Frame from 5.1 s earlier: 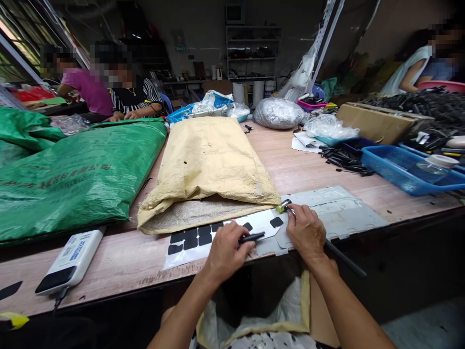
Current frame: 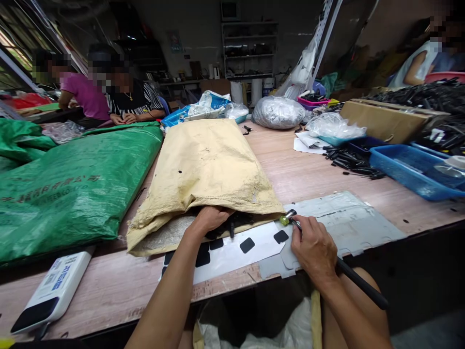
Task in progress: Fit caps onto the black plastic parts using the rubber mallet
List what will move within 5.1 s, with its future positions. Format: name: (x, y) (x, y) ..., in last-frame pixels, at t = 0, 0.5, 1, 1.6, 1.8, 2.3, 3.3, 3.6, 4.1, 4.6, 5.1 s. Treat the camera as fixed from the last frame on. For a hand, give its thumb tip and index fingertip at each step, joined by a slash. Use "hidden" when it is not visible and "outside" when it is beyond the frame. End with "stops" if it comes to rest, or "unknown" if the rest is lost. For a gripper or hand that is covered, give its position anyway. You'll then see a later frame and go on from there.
small mallet with yellow tip and black handle: (328, 256) (329, 257) (329, 257) (327, 256) (319, 277) (291, 293) (326, 265) (323, 261) stops
black plastic part: hidden (206, 233) (207, 238) (239, 258) (238, 259) (238, 258) (237, 258) (237, 257) (263, 328) hidden hidden
left hand: (234, 207)/(235, 198) (199, 230)/(208, 223) (206, 241)/(204, 235) (240, 263)/(239, 256) (241, 263)/(239, 255) (243, 261)/(242, 253) (236, 262)/(236, 256) (237, 260)/(236, 255) (261, 340)/(265, 330) (247, 294)/(248, 295) (208, 235)/(204, 232)
right hand: (297, 226)/(295, 219) (297, 227)/(295, 218) (297, 226)/(295, 218) (302, 234)/(297, 224) (288, 252)/(281, 238) (265, 268)/(252, 251) (295, 237)/(286, 228) (293, 236)/(286, 225) stops

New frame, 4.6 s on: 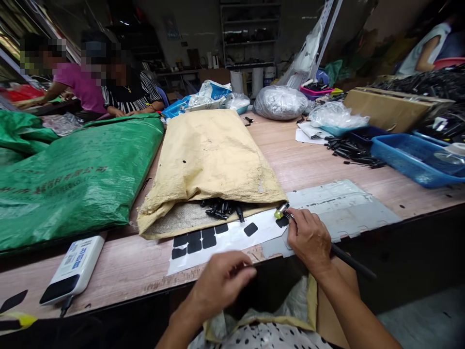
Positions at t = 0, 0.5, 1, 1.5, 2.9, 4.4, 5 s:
black plastic part: hidden (216, 218) (222, 233) (247, 234) (246, 236) hidden hidden
left hand: (251, 270)/(252, 271) (213, 221)/(209, 218) (221, 236)/(218, 233) (243, 241)/(242, 235) (243, 243)/(242, 235) (255, 227)/(244, 230) (239, 221)/(237, 217)

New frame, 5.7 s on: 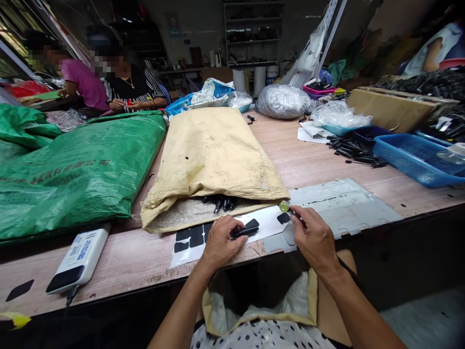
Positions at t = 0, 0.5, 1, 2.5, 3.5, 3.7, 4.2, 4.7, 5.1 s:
small mallet with yellow tip and black handle: (318, 239) (293, 256) (302, 256) (327, 232) (327, 231) (327, 231) (327, 232) (327, 232) (315, 243)
black plastic part: (245, 231) (242, 232) (243, 233) (256, 260) hidden hidden hidden hidden hidden
left hand: (244, 236)/(245, 231) (244, 235)/(244, 232) (244, 236)/(245, 232) (259, 265)/(258, 266) (234, 184)/(235, 177) (236, 171)/(233, 160) (237, 193)/(229, 194) (243, 232)/(242, 228) (239, 236)/(241, 231)
right hand: (295, 216)/(289, 207) (264, 237)/(251, 226) (272, 233)/(261, 224) (296, 212)/(293, 204) (296, 212)/(294, 204) (295, 212)/(293, 205) (296, 212)/(293, 205) (296, 212)/(293, 205) (290, 217)/(283, 209)

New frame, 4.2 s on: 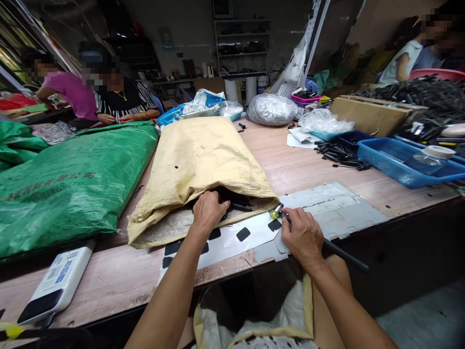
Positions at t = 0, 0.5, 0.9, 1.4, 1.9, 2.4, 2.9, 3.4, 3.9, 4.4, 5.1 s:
small mallet with yellow tip and black handle: (317, 238) (317, 238) (304, 250) (275, 258) (279, 259) (311, 239) stops
black plastic part: hidden (231, 240) (229, 242) (232, 240) (232, 240) (230, 237) (233, 236) (261, 294) hidden hidden hidden
left hand: (228, 201)/(221, 203) (234, 242)/(233, 238) (230, 246)/(232, 241) (234, 243)/(234, 240) (232, 244)/(237, 236) (233, 240)/(235, 234) (232, 237)/(236, 238) (257, 296)/(264, 296) (257, 313)/(261, 299) (210, 215)/(209, 213) (232, 242)/(233, 235)
right hand: (287, 219)/(284, 211) (287, 219)/(284, 211) (279, 225)/(272, 216) (249, 242)/(239, 232) (253, 241)/(243, 230) (281, 219)/(275, 212) stops

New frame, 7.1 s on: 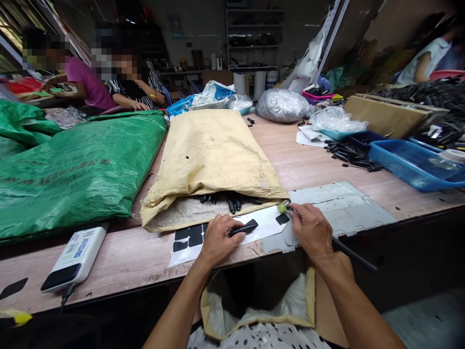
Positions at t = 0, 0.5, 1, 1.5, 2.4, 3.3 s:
black plastic part: (242, 229) (244, 227) (275, 286) hidden hidden hidden
black plastic part: hidden hidden hidden hidden (231, 213) (241, 228)
left hand: (243, 234)/(245, 227) (242, 227)/(245, 226) (271, 291)/(275, 284) (262, 270)/(268, 269) (231, 216)/(234, 212) (244, 229)/(244, 226)

